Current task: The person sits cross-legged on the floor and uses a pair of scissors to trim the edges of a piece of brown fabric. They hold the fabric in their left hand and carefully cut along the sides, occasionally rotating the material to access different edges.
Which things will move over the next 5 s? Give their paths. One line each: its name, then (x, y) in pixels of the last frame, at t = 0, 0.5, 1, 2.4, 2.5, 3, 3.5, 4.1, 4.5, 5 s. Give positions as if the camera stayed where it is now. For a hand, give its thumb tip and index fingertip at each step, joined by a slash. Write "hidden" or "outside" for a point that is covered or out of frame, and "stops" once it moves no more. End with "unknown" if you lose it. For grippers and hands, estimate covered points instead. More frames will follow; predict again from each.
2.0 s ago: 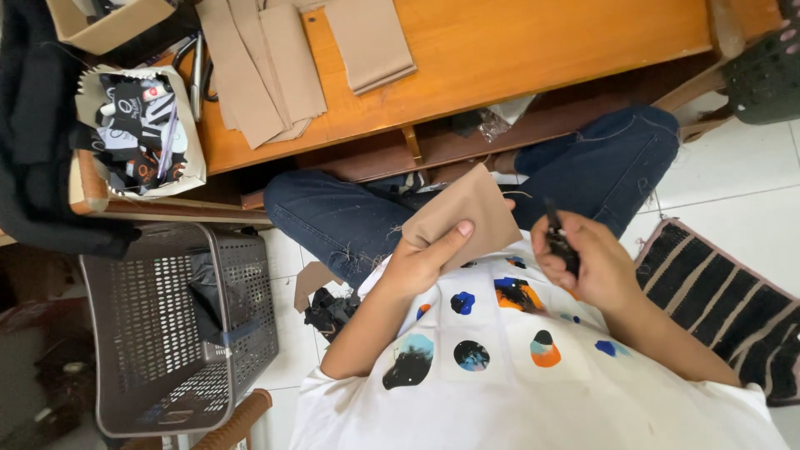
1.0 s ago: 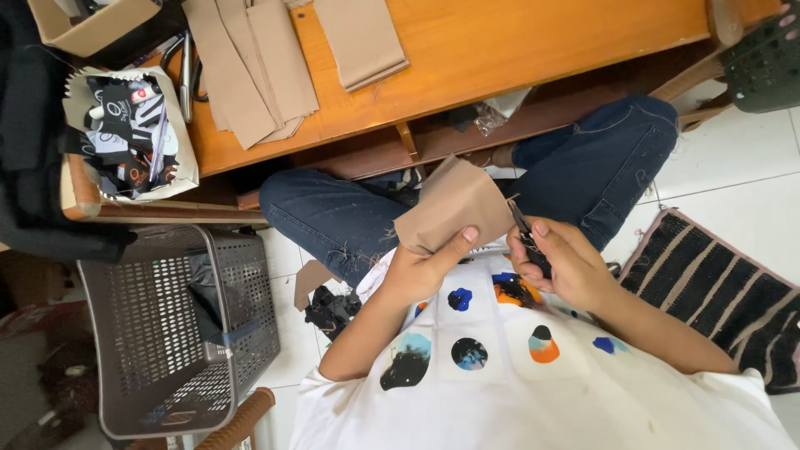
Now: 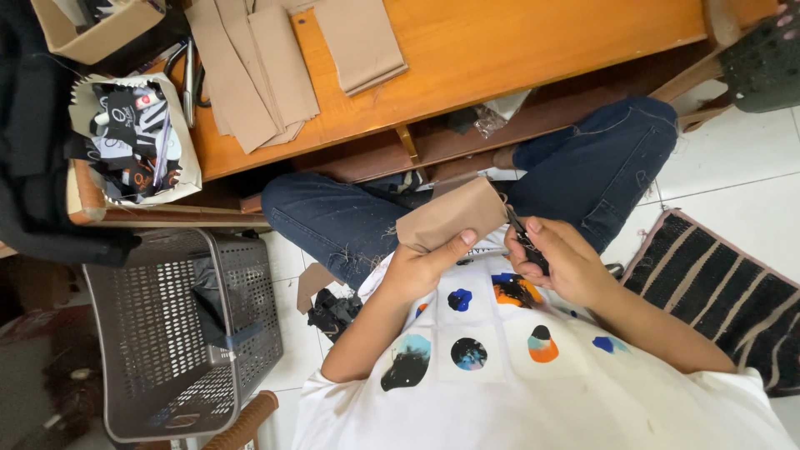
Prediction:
brown fabric strip: (454, 212) (456, 213) (456, 214) (438, 199) (440, 201) (444, 203) (439, 199) (433, 195) (435, 197) (428, 196)
black thread snips: (525, 239) (521, 238) (519, 239) (548, 232) (555, 227) (574, 195) (569, 197) (564, 200) (559, 224) (561, 205)
left hand: (467, 236)/(475, 207) (473, 236)/(481, 211) (472, 234)/(481, 211) (460, 230)/(471, 182) (450, 225)/(454, 188) (451, 205)/(466, 172) (431, 194)/(463, 174) (418, 184)/(462, 170) (420, 202)/(473, 168) (398, 191)/(465, 162)
right hand: (528, 218)/(516, 259) (525, 216)/(514, 258) (525, 216)/(514, 258) (512, 243)/(512, 234) (521, 235)/(514, 217) (527, 202)/(527, 195) (526, 205)/(525, 201) (549, 205)/(527, 209) (522, 236)/(520, 222) (522, 218)/(524, 211)

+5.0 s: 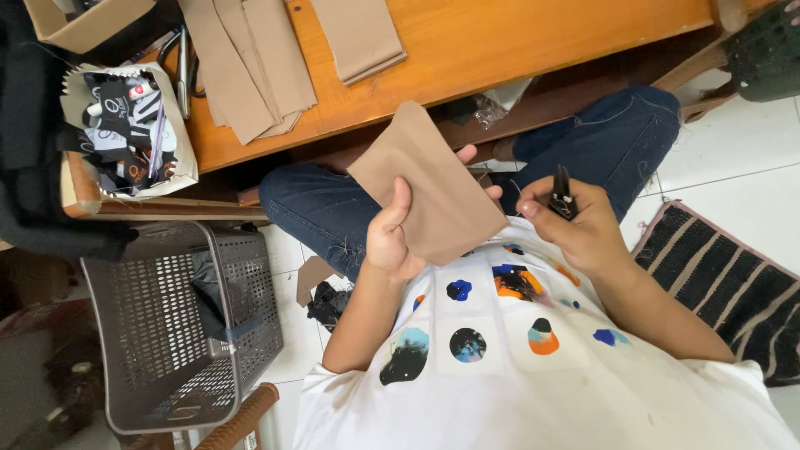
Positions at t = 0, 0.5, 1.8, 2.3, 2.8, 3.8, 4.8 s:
brown fabric strip: (428, 186) (421, 187) (447, 201) (410, 190) (452, 209) (452, 215) (463, 222)
black thread snips: (562, 195) (590, 174) (549, 195) (693, 149) (550, 197) (555, 203) (556, 215)
left hand: (397, 181)/(466, 151) (389, 176)/(455, 146) (417, 199)/(458, 191) (388, 189)/(429, 135) (423, 214)/(463, 204) (433, 222)/(466, 204) (451, 267)/(481, 238)
right hand: (523, 208)/(525, 201) (552, 176)/(557, 138) (517, 201)/(519, 194) (659, 136)/(645, 152) (500, 216)/(502, 203) (513, 215)/(505, 204) (510, 224)/(513, 222)

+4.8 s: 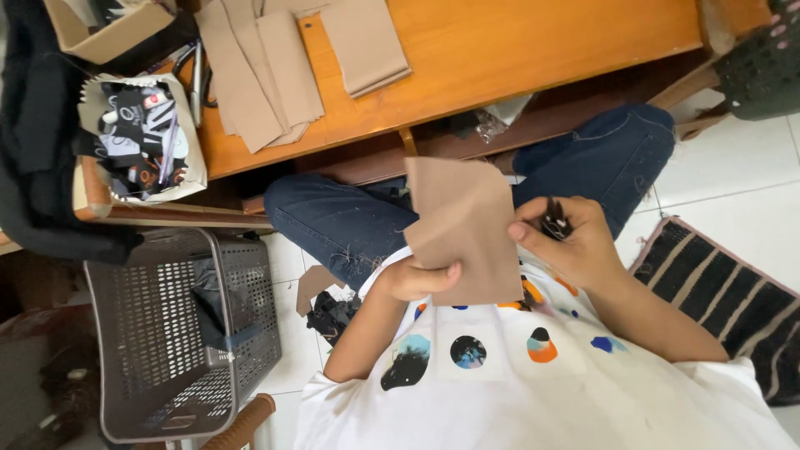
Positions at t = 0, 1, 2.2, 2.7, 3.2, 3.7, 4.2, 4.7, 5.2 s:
brown fabric strip: (465, 229) (446, 208) (459, 215) (463, 215) (460, 213) (448, 210) (449, 215) (462, 209) (447, 203)
black thread snips: (555, 221) (554, 217) (566, 197) (559, 201) (549, 200) (627, 170) (547, 226) (565, 198) (584, 203)
left hand: (452, 272)/(482, 244) (463, 232)/(457, 190) (460, 238)/(463, 200) (464, 240)/(473, 208) (466, 232)/(476, 195) (452, 230)/(454, 193) (416, 191)/(440, 166) (455, 224)/(460, 189) (423, 198)/(437, 179)
right hand: (511, 230)/(514, 228) (509, 227)/(510, 219) (519, 207)/(517, 201) (510, 212)/(514, 203) (515, 206)/(511, 196) (586, 159)/(572, 161) (506, 240)/(506, 238) (523, 192)/(526, 198) (547, 194)/(543, 211)

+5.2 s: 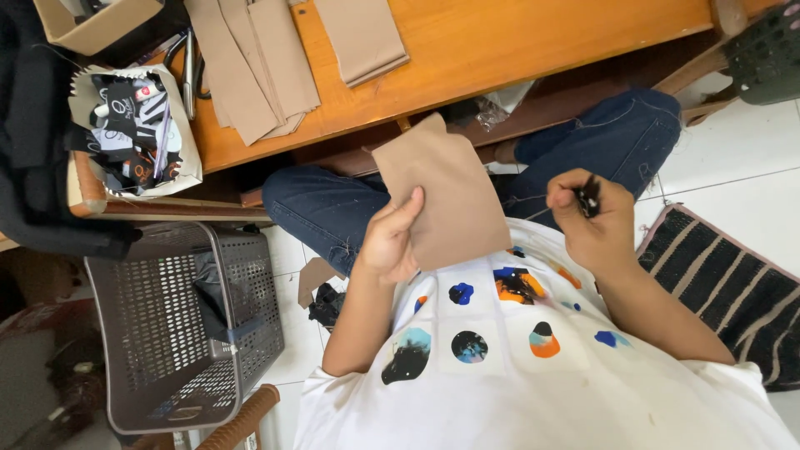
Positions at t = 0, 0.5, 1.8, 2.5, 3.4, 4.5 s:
brown fabric strip: (446, 196) (469, 198) (419, 202) (389, 209) (464, 199) (462, 209)
black thread snips: (588, 196) (622, 195) (792, 132) (594, 170) (531, 169) (527, 188)
left hand: (422, 191)/(436, 171) (423, 173)/(467, 173) (356, 193)/(389, 167) (322, 186)/(370, 141) (460, 209)/(475, 184) (441, 210)/(458, 201)
right hand: (549, 187)/(546, 205) (589, 191)/(570, 206) (783, 108)/(777, 104) (552, 168)/(559, 136) (506, 175)/(506, 179) (494, 195)/(499, 193)

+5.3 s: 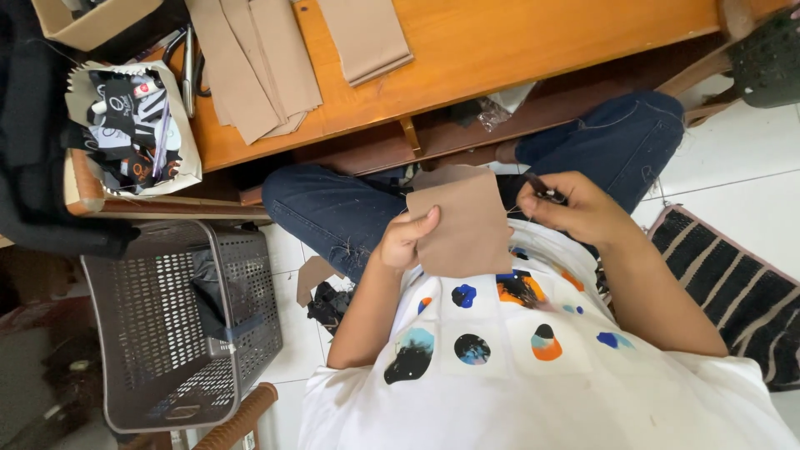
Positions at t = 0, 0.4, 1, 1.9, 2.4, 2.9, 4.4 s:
black thread snips: (545, 191) (589, 208) (527, 242) (527, 240) (526, 239) (529, 241) (545, 202)
left hand: (442, 210)/(454, 208) (428, 211)/(452, 204) (436, 205)/(450, 204) (436, 208)/(455, 205) (435, 208)/(457, 207) (466, 199)/(505, 192) (429, 176)/(474, 169)
right hand: (522, 202)/(522, 210) (594, 182)/(568, 220) (527, 222)/(520, 257) (526, 218)/(519, 256) (528, 217)/(521, 257) (529, 218)/(524, 254) (509, 223)/(531, 207)

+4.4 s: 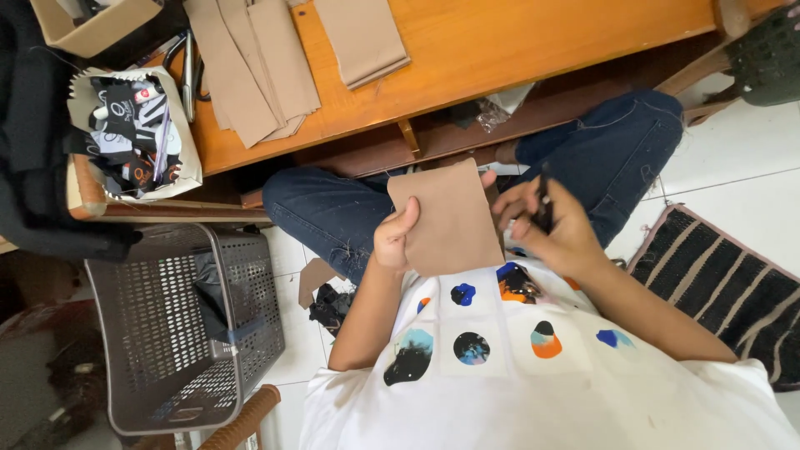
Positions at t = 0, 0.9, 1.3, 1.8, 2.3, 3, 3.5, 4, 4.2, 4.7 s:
brown fabric strip: (448, 219) (408, 213) (464, 212) (395, 174) (419, 207) (368, 166) (383, 185) (447, 216) (436, 220) (424, 221)
black thread snips: (544, 205) (547, 216) (548, 220) (568, 204) (533, 226) (542, 215) (521, 211) (571, 209) (599, 197) (569, 199)
left hand: (426, 181)/(471, 173) (373, 190)/(433, 167) (455, 251)/(474, 198) (297, 179)/(300, 102) (380, 261)/(395, 153) (315, 183)/(339, 126) (289, 152)/(354, 104) (426, 217)/(453, 186) (414, 212)/(444, 174) (391, 220)/(440, 168)
right hand: (508, 227)/(530, 211) outside (498, 233)/(544, 240) (545, 211)/(573, 216) (488, 230)/(531, 241) (503, 231)/(543, 225) (468, 238)/(518, 234) (504, 223)/(558, 234) (528, 201)/(580, 224) (517, 198)/(556, 228)

